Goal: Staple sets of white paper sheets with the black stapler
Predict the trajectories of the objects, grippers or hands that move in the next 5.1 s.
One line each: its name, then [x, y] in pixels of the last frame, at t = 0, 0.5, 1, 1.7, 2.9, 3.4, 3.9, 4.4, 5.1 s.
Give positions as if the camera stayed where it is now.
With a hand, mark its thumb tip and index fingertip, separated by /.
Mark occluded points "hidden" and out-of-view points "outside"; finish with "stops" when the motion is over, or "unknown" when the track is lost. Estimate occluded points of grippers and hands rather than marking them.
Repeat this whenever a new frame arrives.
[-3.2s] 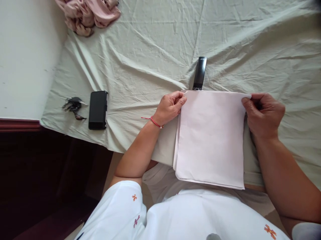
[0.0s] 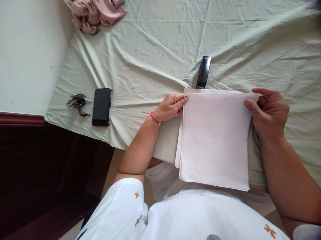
stack of white paper sheets: [215, 139] [212, 137] [212, 134] [212, 136] [216, 131] [216, 129] [221, 141] [254, 98] [234, 124]
left hand: [194, 97]/[180, 107] [192, 92]/[179, 103] [192, 90]/[183, 99] [185, 89]/[185, 97] [191, 90]/[183, 96] [188, 84]/[186, 91] [198, 135]/[197, 130] [186, 132]/[183, 103] [190, 121]/[187, 117]
right hand: [244, 102]/[250, 91] [242, 102]/[245, 100] [245, 101]/[246, 103] [243, 102]/[243, 105] [249, 97]/[254, 89] [245, 106]/[242, 101] [248, 120]/[253, 113] [270, 149]/[280, 136] [249, 133]/[246, 134]

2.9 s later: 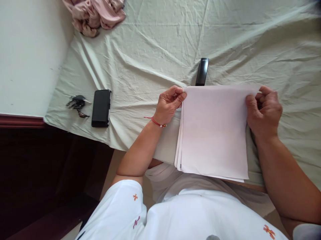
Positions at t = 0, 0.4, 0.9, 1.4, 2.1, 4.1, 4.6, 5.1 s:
stack of white paper sheets: [215, 131] [214, 130] [220, 142] [248, 99] [232, 125] [227, 142] hidden hidden
black stapler: [202, 73] [202, 73] [202, 73] [202, 73] [202, 73] [202, 73] [202, 73] [200, 82]
left hand: [189, 91]/[182, 97] [186, 85]/[184, 92] [196, 136]/[195, 131] [183, 132]/[180, 104] [188, 122]/[186, 118] [192, 94]/[190, 98] unknown
right hand: [246, 98]/[251, 90] [242, 107]/[240, 102] [246, 121]/[250, 113] [266, 148]/[276, 136] [245, 133]/[243, 134] unknown

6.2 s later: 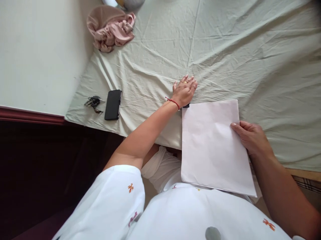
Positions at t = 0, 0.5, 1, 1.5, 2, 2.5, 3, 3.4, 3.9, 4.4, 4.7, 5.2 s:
stack of white paper sheets: [214, 146] [215, 145] [218, 142] [222, 139] [222, 140] [222, 138] [221, 140] [222, 139] [220, 137] [222, 139] stops
left hand: [195, 83]/[197, 80] [197, 85]/[198, 82] [167, 84]/[171, 89] [192, 124]/[190, 131] [196, 126]/[187, 130] [195, 124]/[183, 128] [192, 125]/[187, 126] [191, 123]/[188, 125] [190, 123]/[184, 126] [193, 126]/[186, 128] [194, 125]/[185, 130] [193, 127]/[187, 131]

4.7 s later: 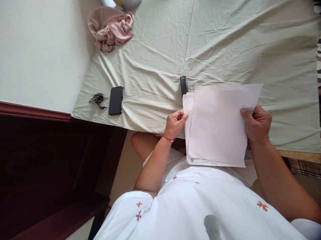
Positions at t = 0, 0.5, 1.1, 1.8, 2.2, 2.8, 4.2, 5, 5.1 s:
stack of white paper sheets: [218, 125] [219, 125] [219, 126] [217, 129] [217, 130] [216, 130] [216, 133] stops
right hand: [240, 110]/[241, 109] [240, 110]/[240, 109] [239, 110]/[239, 110] [243, 109]/[242, 112] [240, 111]/[239, 112] [235, 112]/[237, 111] [233, 115]/[234, 115] [202, 101]/[198, 94] [198, 101]/[195, 98]

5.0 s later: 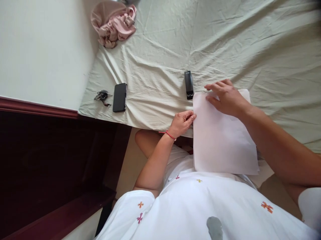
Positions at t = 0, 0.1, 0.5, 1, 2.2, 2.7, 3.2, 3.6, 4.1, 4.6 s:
stack of white paper sheets: [224, 133] [224, 133] [223, 133] [223, 132] [222, 132] [222, 131] [217, 129] [217, 128] [218, 131] [222, 128]
left hand: [198, 115]/[190, 121] [199, 116]/[190, 122] [195, 101]/[194, 101] [196, 97]/[195, 103] [194, 97]/[189, 92] [194, 96]/[192, 94] [194, 94]/[194, 102] [193, 94]/[193, 101] [190, 95]/[190, 101] [189, 95]/[187, 99]
right hand: [208, 96]/[204, 90] [204, 97]/[201, 94] [203, 96]/[203, 99] [202, 97]/[204, 98] [197, 96]/[193, 99] [196, 95]/[193, 99] [198, 88]/[193, 91] [200, 89]/[198, 93] [199, 94]/[198, 99] [197, 91]/[196, 97]

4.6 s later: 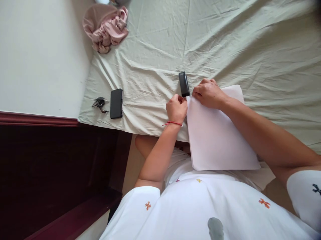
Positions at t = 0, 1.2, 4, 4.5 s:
left hand: [185, 98]/[184, 102] [177, 105]/[188, 92] [133, 146]/[136, 144] [133, 138]/[135, 137]

